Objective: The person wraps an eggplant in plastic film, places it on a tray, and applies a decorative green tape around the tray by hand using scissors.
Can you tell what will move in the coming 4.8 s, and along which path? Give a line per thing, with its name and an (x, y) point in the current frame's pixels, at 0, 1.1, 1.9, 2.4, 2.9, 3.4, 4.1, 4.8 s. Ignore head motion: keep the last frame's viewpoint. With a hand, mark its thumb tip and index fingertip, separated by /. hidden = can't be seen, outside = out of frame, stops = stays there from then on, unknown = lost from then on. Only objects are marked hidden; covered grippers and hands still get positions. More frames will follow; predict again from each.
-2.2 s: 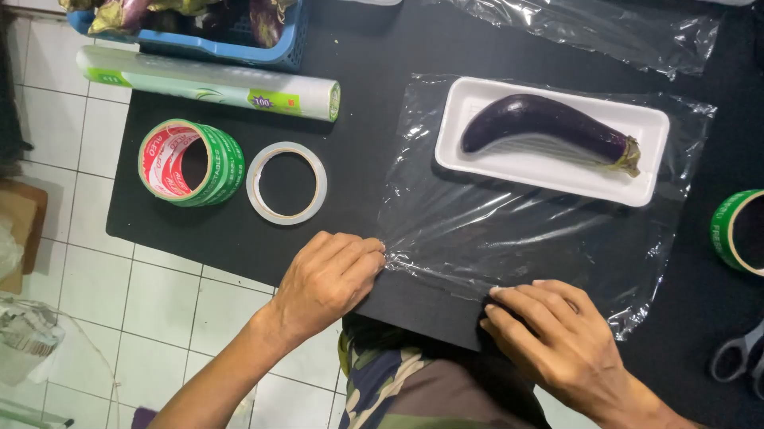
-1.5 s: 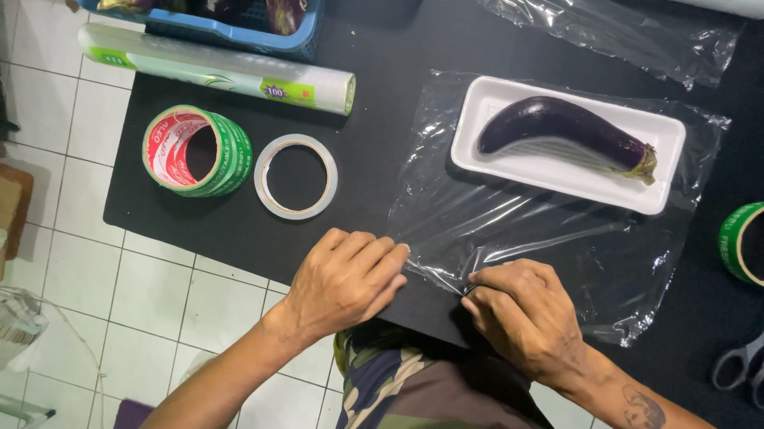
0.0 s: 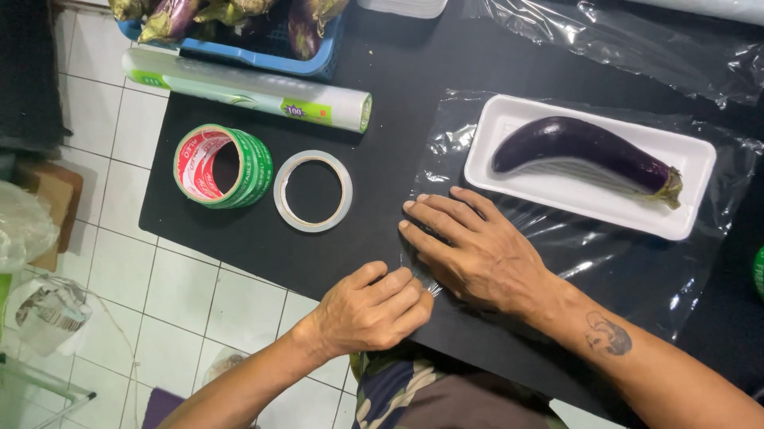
clear plastic film sheet: (579, 232) (579, 230) (577, 233) (579, 233) (549, 223) (544, 226) (560, 227) (560, 227)
left hand: (419, 287)/(417, 300) (383, 275)/(383, 279) (408, 270)/(404, 282) (394, 266)/(401, 272) (407, 276)/(403, 283) (407, 283)/(407, 282) (474, 195)/(483, 181) (476, 145)/(455, 161)
right hand: (420, 249)/(404, 228) (424, 248)/(406, 229) (420, 246)/(406, 226) (421, 248)/(408, 227) (644, 353)/(644, 327) (666, 380)/(672, 377) outside (707, 180)/(704, 198)

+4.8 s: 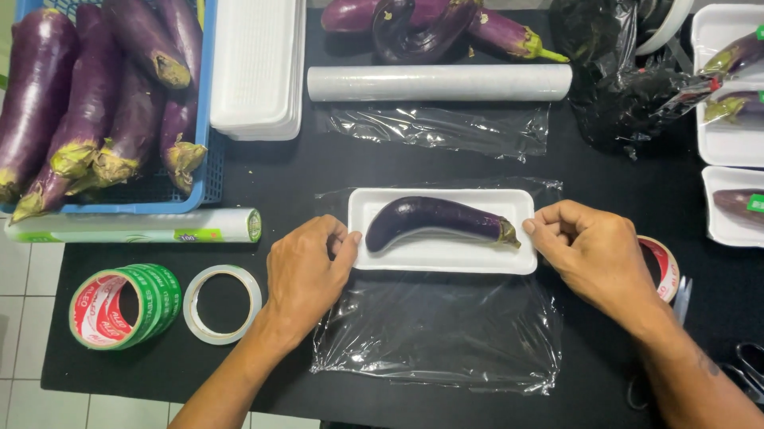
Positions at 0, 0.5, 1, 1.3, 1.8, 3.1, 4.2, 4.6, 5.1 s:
empty white foam tray: (254, 50) (254, 50) (254, 50) (254, 50) (254, 50) (254, 50) (254, 50) (250, 71) (265, 80)
left hand: (353, 235)/(339, 252) (337, 207)/(336, 184) (322, 184)/(326, 187) (366, 186)/(365, 171) (344, 191)/(359, 204) (421, 200)/(423, 191) (335, 134)/(344, 117) (363, 113)/(377, 120) (368, 87)/(388, 60)
right hand: (529, 225)/(534, 238) (548, 185)/(549, 176) (543, 188)/(547, 188) (502, 200)/(500, 184) (520, 194)/(507, 203) (440, 202)/(441, 205) (573, 133)/(565, 118) (533, 90)/(528, 67) (530, 93)/(533, 71)

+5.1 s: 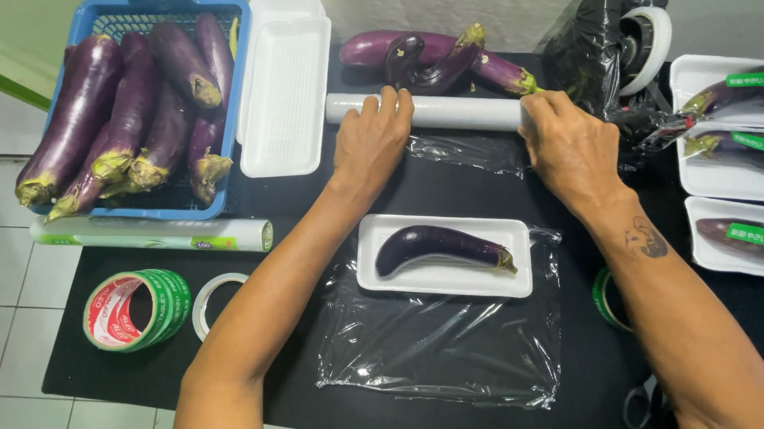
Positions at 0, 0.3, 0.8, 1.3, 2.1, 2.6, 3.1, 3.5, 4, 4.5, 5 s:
white foam tray with eggplant: (444, 256) (444, 256) (444, 256) (444, 256) (444, 256) (444, 256) (444, 256) (446, 255) (450, 254) (446, 258) (447, 279)
curved dark purple eggplant: (443, 242) (443, 242) (443, 242) (443, 242) (443, 242) (443, 242) (443, 242) (445, 243) (448, 242) (444, 246) (447, 264)
clear plastic film sheet: (441, 312) (441, 312) (439, 318) (437, 319) (447, 255) (453, 255) (452, 252) (449, 252) (453, 250) (449, 253) (450, 276)
left hand: (379, 115)/(398, 92) (371, 153)/(399, 130) (331, 387)/(334, 377) (322, 389)/(322, 387) (324, 210)/(317, 212) (502, 221)/(484, 195) (492, 206)/(482, 203) (412, 211)/(397, 219) (404, 247)/(390, 222) (385, 213)/(377, 222) (387, 209)/(374, 222)
right hand: (525, 126)/(528, 107) (541, 161)/(539, 135) (544, 413)/(544, 399) (563, 419)/(552, 413) (573, 211)/(577, 226) (565, 205)/(567, 218) (501, 214)/(494, 203) (511, 193)/(523, 212) (517, 181)/(536, 211) (508, 208)/(506, 221) (527, 218)/(525, 243)

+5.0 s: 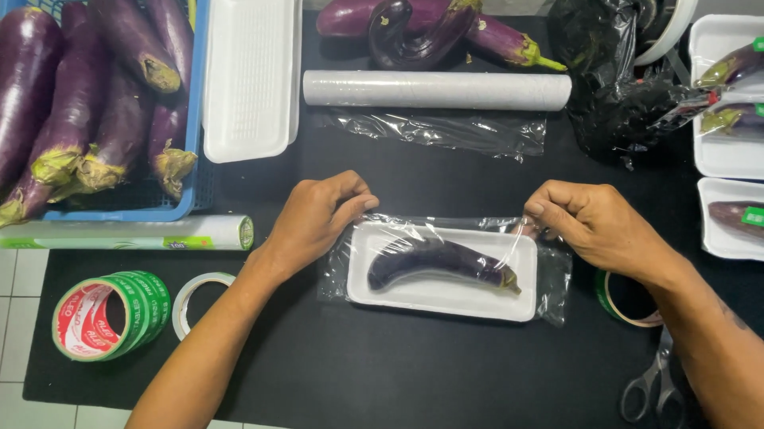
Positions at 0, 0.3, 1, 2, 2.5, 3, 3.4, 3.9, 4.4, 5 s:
white foam tray with eggplant: (442, 272) (442, 272) (442, 272) (444, 271) (456, 249) (457, 307) (451, 321) (455, 311) (461, 301) (453, 292)
curved dark purple eggplant: (441, 256) (441, 257) (441, 257) (443, 256) (455, 243) hidden hidden hidden hidden hidden
clear plastic film sheet: (445, 265) (445, 268) (444, 265) (446, 265) (458, 240) (460, 312) (454, 324) (455, 313) (461, 303) (452, 292)
left hand: (375, 198)/(362, 212) (391, 230)/(386, 209) (383, 216)/(389, 189) (424, 238)/(399, 236) (423, 211)/(392, 216) (430, 348)/(413, 329) (429, 350)/(397, 353) (421, 322)/(393, 332) (423, 318)/(387, 303) (415, 300)/(385, 290)
right hand: (528, 204)/(525, 230) (529, 204)/(512, 205) (450, 224)/(464, 233) (482, 231)/(493, 242) (512, 218)/(515, 218) (516, 358)/(514, 345) (507, 355)/(517, 352) (511, 330)/(517, 332) (510, 318)/(517, 316) (513, 302)/(509, 304)

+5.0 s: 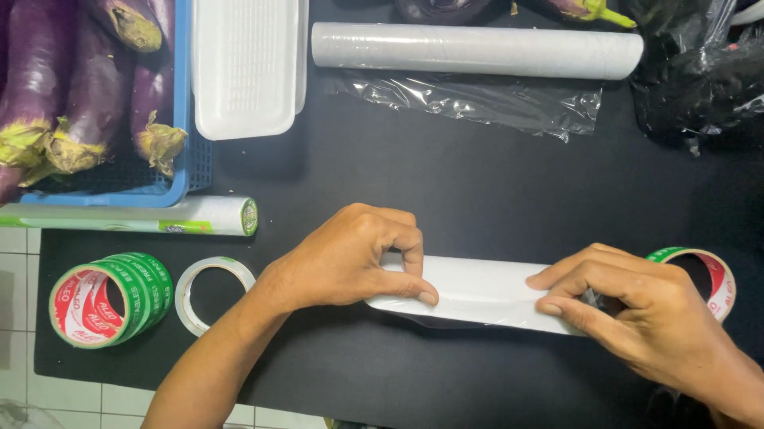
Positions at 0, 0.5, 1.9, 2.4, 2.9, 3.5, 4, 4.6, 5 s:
white foam tray with eggplant: (480, 292) (515, 306) (507, 312) (507, 316) (507, 311) (484, 309) (453, 313) (467, 317) (471, 319)
curved dark purple eggplant: hidden hidden hidden hidden hidden (475, 312) (441, 321) (443, 333) (446, 321)
clear plastic film sheet: (480, 294) (515, 308) (511, 316) (508, 319) (507, 313) (487, 303) (457, 310) (468, 312) (472, 316)
left hand: (438, 303)/(405, 288) (505, 327)/(471, 321) (492, 328)/(466, 321) (515, 341)/(494, 268) (510, 360)/(492, 276) (477, 312)/(522, 237) (435, 278)/(480, 231) (481, 316)/(460, 184) (488, 327)/(479, 207)
right hand: (548, 308)/(543, 309) (547, 322)/(552, 322) (553, 332)/(553, 319) (548, 341)/(556, 338) (535, 302)/(578, 297) (559, 256)/(526, 281) (497, 240)/(510, 212) (499, 213)/(506, 217) (500, 195)/(504, 208)

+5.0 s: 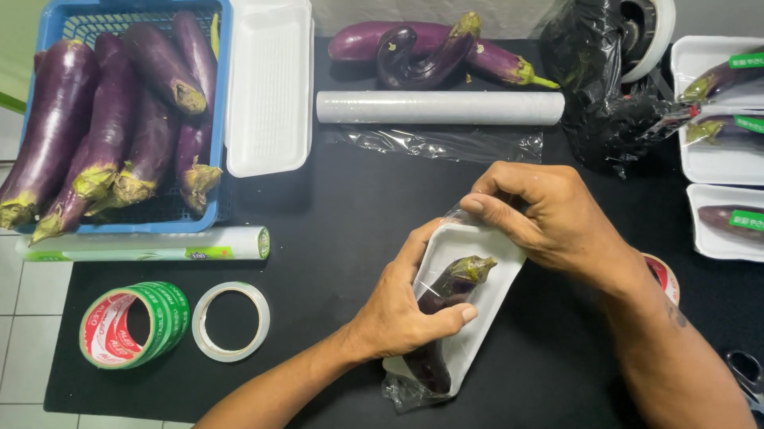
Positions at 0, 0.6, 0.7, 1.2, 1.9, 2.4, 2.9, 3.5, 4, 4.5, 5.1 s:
white foam tray with eggplant: (455, 306) (451, 312) (451, 311) (433, 296) (428, 306) (404, 265) (401, 297) (401, 304) (414, 312) (420, 319) (412, 320)
curved dark purple eggplant: (434, 310) (435, 308) (434, 307) (420, 307) (417, 310) (403, 284) (408, 303) (409, 309) (413, 317) (420, 324) (421, 328)
clear plastic film sheet: (455, 303) (451, 312) (451, 311) (433, 301) (428, 311) (411, 270) (409, 294) (410, 300) (420, 307) (425, 314) (414, 316)
left hand: (469, 310)/(454, 218) (474, 308)/(432, 206) (475, 303)/(448, 221) (456, 266)/(427, 221) (389, 221)/(422, 248) (318, 243)/(341, 223) (424, 331)/(420, 240) (432, 336)/(414, 247) (435, 335)/(408, 259) (446, 340)/(411, 263) (458, 298)/(445, 225)
right hand: (466, 203)/(471, 215) (440, 221)/(449, 240) (439, 224)/(441, 232) (476, 223)/(447, 220) (467, 217)/(449, 250) (465, 261)/(439, 265) (517, 223)/(510, 225) (488, 243)/(492, 256) (473, 231)/(481, 245) (468, 222)/(479, 239) (478, 248)/(476, 249)

